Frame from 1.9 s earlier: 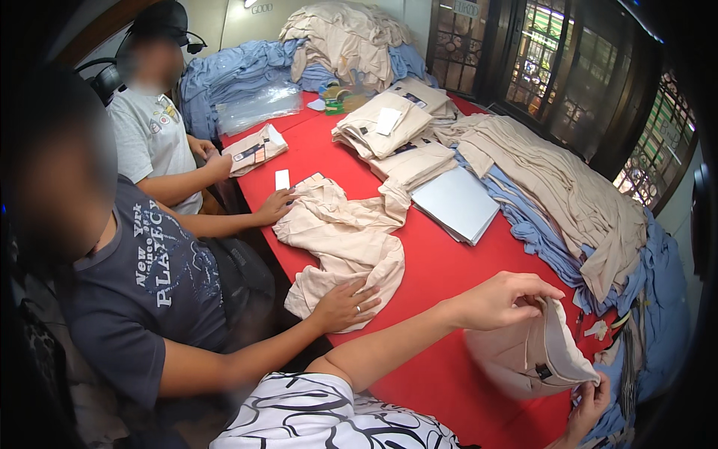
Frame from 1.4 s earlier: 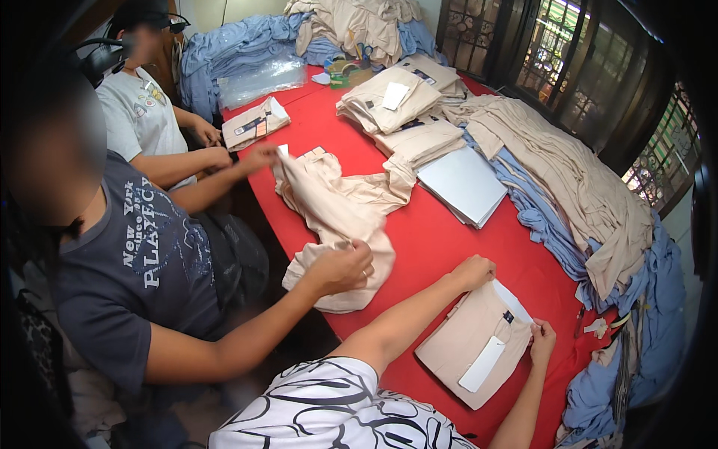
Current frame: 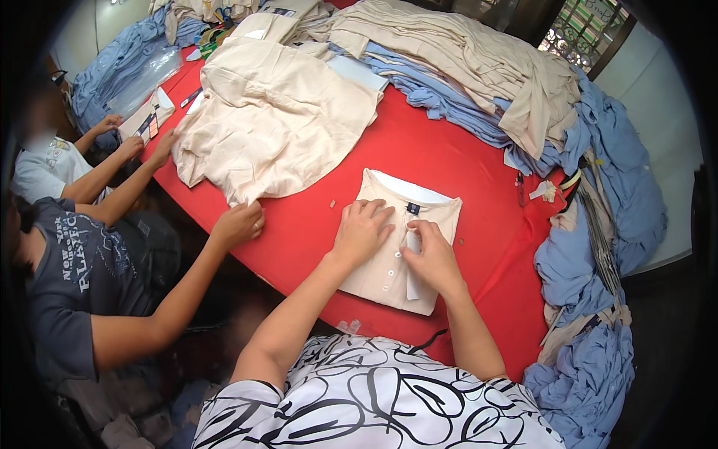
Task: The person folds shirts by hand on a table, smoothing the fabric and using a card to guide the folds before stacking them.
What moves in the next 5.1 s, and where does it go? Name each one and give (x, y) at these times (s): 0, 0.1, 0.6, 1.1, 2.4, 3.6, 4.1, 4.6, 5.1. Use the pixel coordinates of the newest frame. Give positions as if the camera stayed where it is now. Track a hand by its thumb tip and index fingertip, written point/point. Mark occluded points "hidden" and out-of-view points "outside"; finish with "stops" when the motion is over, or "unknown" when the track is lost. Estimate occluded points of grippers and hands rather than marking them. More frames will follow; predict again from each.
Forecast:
unfolded beige shirt: (269, 118) (269, 118) (269, 118) (269, 118) (269, 118) (269, 118) (269, 118) (271, 119) (253, 119)
left hand: (389, 225)/(392, 209) (388, 225)/(390, 208) (371, 215)/(369, 201) (373, 180)/(369, 169) (383, 178)/(383, 172) (381, 181)/(380, 177) (378, 181)/(383, 173) (375, 115)/(369, 98) (328, 82)/(326, 82)
right hand: (405, 247)/(413, 225) (414, 238)/(416, 220) (435, 229)/(428, 218) (454, 205)/(454, 198) (460, 206)/(459, 200) (457, 212)/(456, 209) (460, 211)/(459, 207) (465, 205)/(465, 201) (467, 204)/(466, 199)

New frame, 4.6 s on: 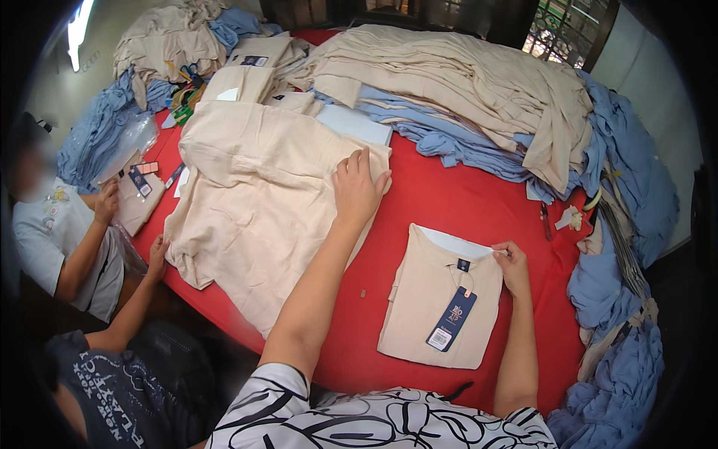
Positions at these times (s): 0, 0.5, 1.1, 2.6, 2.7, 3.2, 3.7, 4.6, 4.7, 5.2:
folded beige shirt with white insert and navy tag: (442, 301) (441, 300) (442, 301) (430, 329) (427, 333) (401, 326) (324, 281) (310, 255) (316, 256) (316, 256)
unfolded beige shirt: (269, 202) (251, 208) (227, 234) (206, 236) stops
folded beige shirt with white insert, navy and orange tags: (135, 193) (135, 193) (135, 193) (135, 193) (135, 193) (135, 193) (135, 193) (452, 210) (466, 215) (477, 283)
left hand: (386, 176)/(376, 157) (327, 150)/(324, 150) (257, 228)/(247, 227) (431, 267)/(436, 240) (427, 270)/(431, 243) (383, 262)/(386, 241) (306, 222)/(306, 202) (299, 190)/(292, 177) (366, 207)/(348, 209) (435, 254)/(433, 229)
right hand: (496, 253)/(494, 249) (497, 251)/(495, 246) (496, 251)/(491, 248) (496, 300)/(492, 294) (495, 300)/(492, 293) (458, 286)/(455, 279) (382, 228)/(380, 222) (478, 217)/(486, 204) (509, 223)/(521, 215) (523, 308)/(526, 305)

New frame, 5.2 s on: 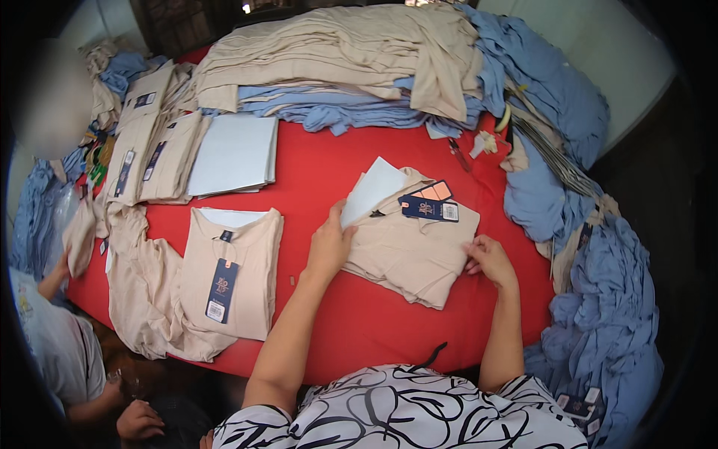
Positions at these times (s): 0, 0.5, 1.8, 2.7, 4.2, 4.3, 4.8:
folded beige shirt with white insert, navy and orange tags: (406, 238) (417, 265) (410, 265) (403, 288) (416, 283) (412, 281) (419, 286)
left hand: (353, 226)/(342, 203) (360, 236)/(356, 218) (351, 208)/(332, 201) (336, 255)/(330, 253) (337, 239)/(334, 237) (343, 217)/(340, 214) (344, 211)/(342, 207)
right hand: (465, 246)/(468, 241) (427, 168)/(423, 163) (436, 213)/(430, 200) (349, 235)/(342, 229) (392, 191)/(393, 186) (406, 188)/(409, 183) (416, 229)/(416, 209)

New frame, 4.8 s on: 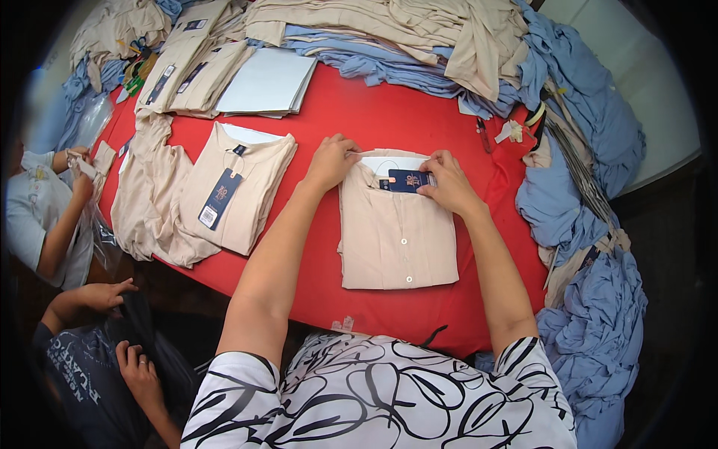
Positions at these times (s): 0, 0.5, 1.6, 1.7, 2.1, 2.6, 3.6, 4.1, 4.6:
folded beige shirt with white insert, navy and orange tags: (398, 221) (397, 221) (396, 222) (396, 221) (392, 218) (389, 222) (395, 223) (387, 223) (375, 219)
left hand: (356, 157)/(355, 153) (361, 172)/(362, 164) (377, 163)/(376, 148) (375, 160)/(373, 151) (352, 156)/(340, 145) (364, 176)/(349, 164) (202, 349)/(213, 317) (353, 170)/(352, 148) (384, 165)/(385, 151)
right hand: (421, 192)/(426, 173) (428, 184)/(438, 173) (419, 160)/(418, 153) (416, 156)/(417, 148) (381, 167)/(387, 152) (387, 166)/(396, 155) (402, 166)/(413, 161) (389, 163)/(402, 153) (511, 302)/(510, 300)

